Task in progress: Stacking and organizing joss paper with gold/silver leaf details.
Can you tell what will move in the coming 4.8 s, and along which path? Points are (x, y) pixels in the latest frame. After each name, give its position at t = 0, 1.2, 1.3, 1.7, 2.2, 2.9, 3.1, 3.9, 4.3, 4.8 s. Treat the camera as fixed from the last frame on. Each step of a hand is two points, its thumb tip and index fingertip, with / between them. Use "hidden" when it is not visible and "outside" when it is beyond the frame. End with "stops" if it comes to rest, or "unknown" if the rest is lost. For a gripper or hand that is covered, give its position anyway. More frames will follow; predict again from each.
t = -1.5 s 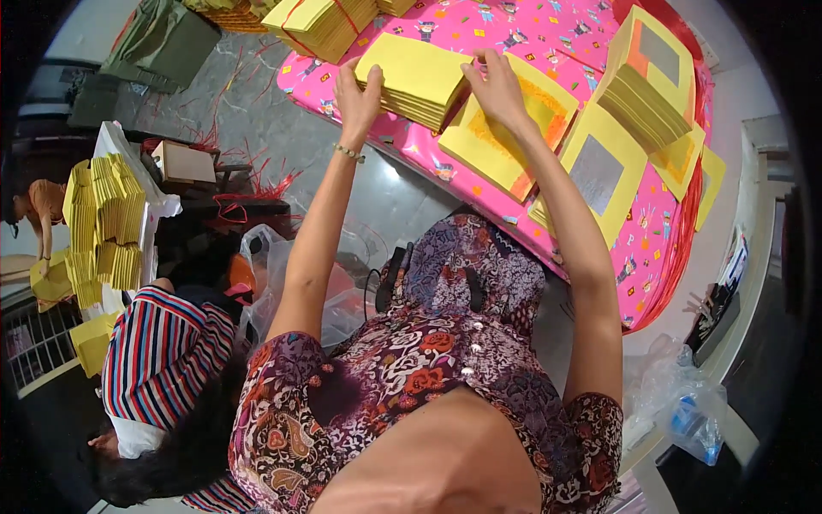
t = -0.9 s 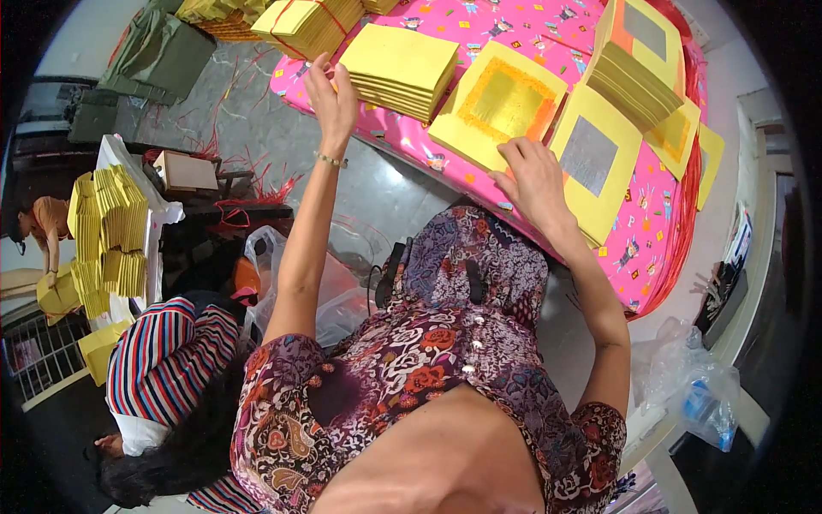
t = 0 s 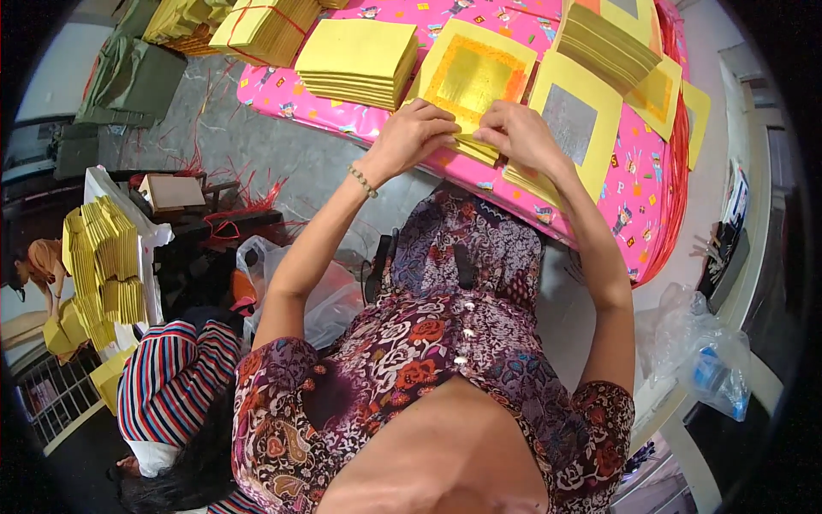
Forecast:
gold-leaf yellow joss paper: (473, 80) (476, 74) (478, 69) (476, 50) (474, 57) (470, 58) (468, 59) (469, 60) (476, 58) (476, 57)
left hand: (449, 142)/(453, 129) (452, 123)/(460, 113) (461, 117)/(477, 97) (488, 117)/(498, 76) (495, 109)/(498, 70) (489, 109)/(487, 76) unknown
right hand: (478, 135)/(490, 134) (483, 127)/(498, 122) (491, 117)/(504, 115) (514, 50)/(520, 42) (492, 36)/(499, 31) (468, 39)/(479, 32) (467, 42)/(477, 34) (466, 42)/(477, 31) (489, 68)/(497, 43) (479, 128)/(499, 89)

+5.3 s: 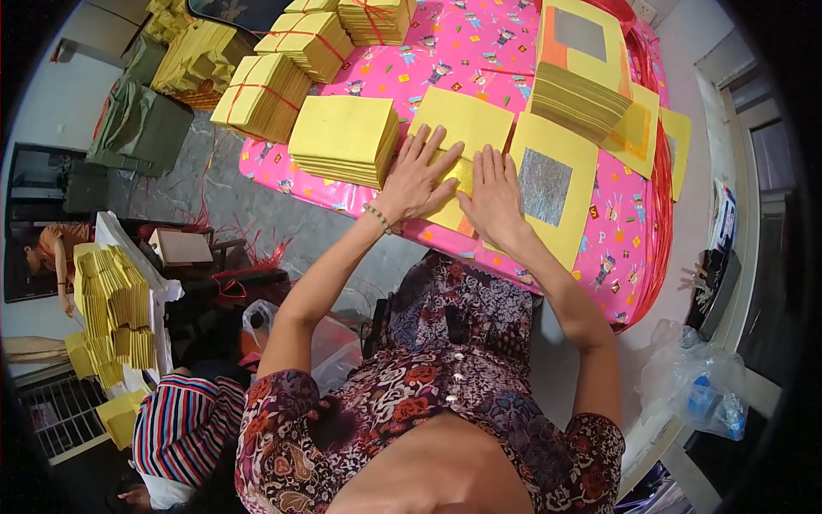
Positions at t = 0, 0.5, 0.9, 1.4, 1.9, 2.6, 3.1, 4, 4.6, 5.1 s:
gold-leaf yellow joss paper: (460, 123) (461, 124) (456, 123) (450, 125) (451, 118) (377, 102) (341, 126) (351, 139) (347, 126) (347, 126)
left hand: (453, 181)/(460, 144) (452, 182)/(460, 146) (452, 180)/(458, 145) (458, 168)/(457, 131) (460, 137)/(432, 127) (370, 109)/(334, 88) (319, 131)/(305, 123) (327, 145)/(321, 129) (319, 129)/(322, 119) (399, 162)/(408, 144)
right hand: (461, 192)/(480, 153) (455, 193)/(470, 154) (458, 190)/(471, 153) (471, 160)/(478, 154) (476, 144)/(484, 143) (451, 101)/(477, 72) (387, 120)/(408, 93) (392, 136)/(414, 104) (464, 127)/(453, 117) (593, 221)/(585, 213)

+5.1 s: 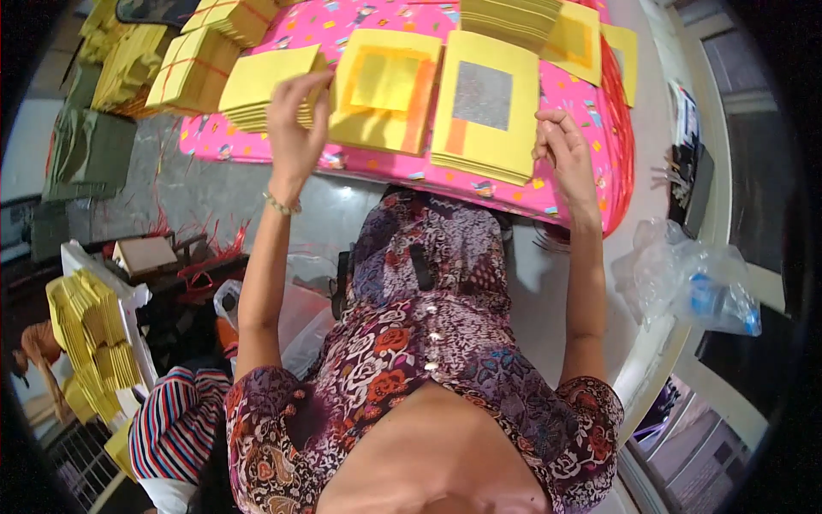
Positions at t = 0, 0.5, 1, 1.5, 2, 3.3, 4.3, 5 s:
silver-leaf yellow joss paper: (484, 98) (484, 98) (477, 99) (477, 102) (480, 99) (477, 95) (492, 67) (486, 64)
left hand: (323, 98)/(327, 77) (457, 170)/(467, 136) (452, 168)/(456, 130) (453, 169)/(454, 130) (446, 163)/(454, 125) (443, 150)/(442, 143) (493, 148)/(517, 107) (506, 129)/(503, 80)
right hand: (544, 124)/(533, 118) (553, 108)/(539, 99) (480, 41)/(478, 34) (479, 42)/(477, 38) (509, 78)/(509, 62) (503, 160)/(504, 154) (527, 66)/(531, 65) (485, 43)/(486, 41)

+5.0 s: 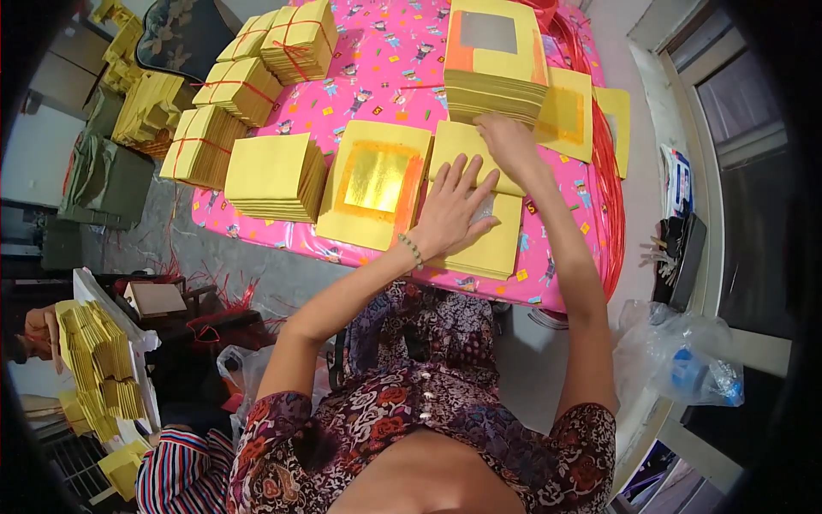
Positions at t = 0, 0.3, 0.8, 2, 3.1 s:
left hand: (497, 220)/(496, 171) (494, 220)/(493, 172) (492, 225)/(484, 178) (484, 220)/(489, 176) (461, 200)/(475, 167)
right hand: (481, 129)/(482, 125) (470, 129)/(471, 126) (465, 134)/(465, 122) (486, 226)/(498, 184) (479, 209)/(487, 176)

